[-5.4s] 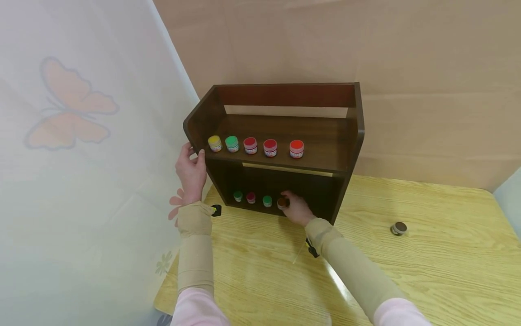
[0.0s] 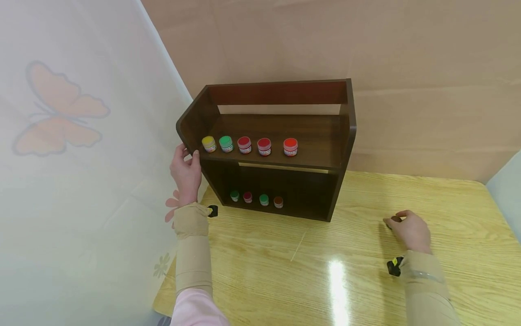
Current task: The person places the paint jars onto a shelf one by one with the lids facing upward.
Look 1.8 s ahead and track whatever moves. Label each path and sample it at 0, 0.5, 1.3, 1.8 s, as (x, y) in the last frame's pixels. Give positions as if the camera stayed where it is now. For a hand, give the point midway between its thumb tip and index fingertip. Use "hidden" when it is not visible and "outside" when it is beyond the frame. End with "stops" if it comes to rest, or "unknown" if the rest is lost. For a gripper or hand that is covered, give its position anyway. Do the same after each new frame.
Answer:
paint jar with dark brown lid: (394, 221) (395, 220) (391, 201) hidden
right hand: (400, 220) (402, 220) (396, 198) unknown

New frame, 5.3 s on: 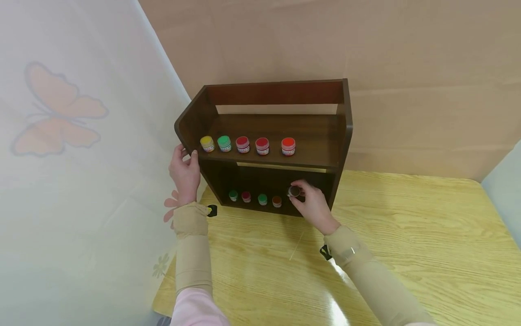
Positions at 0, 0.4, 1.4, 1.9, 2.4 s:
paint jar with dark brown lid: (294, 192) (296, 195) (295, 204) stops
right hand: (295, 193) (295, 195) (297, 205) (298, 204) unknown

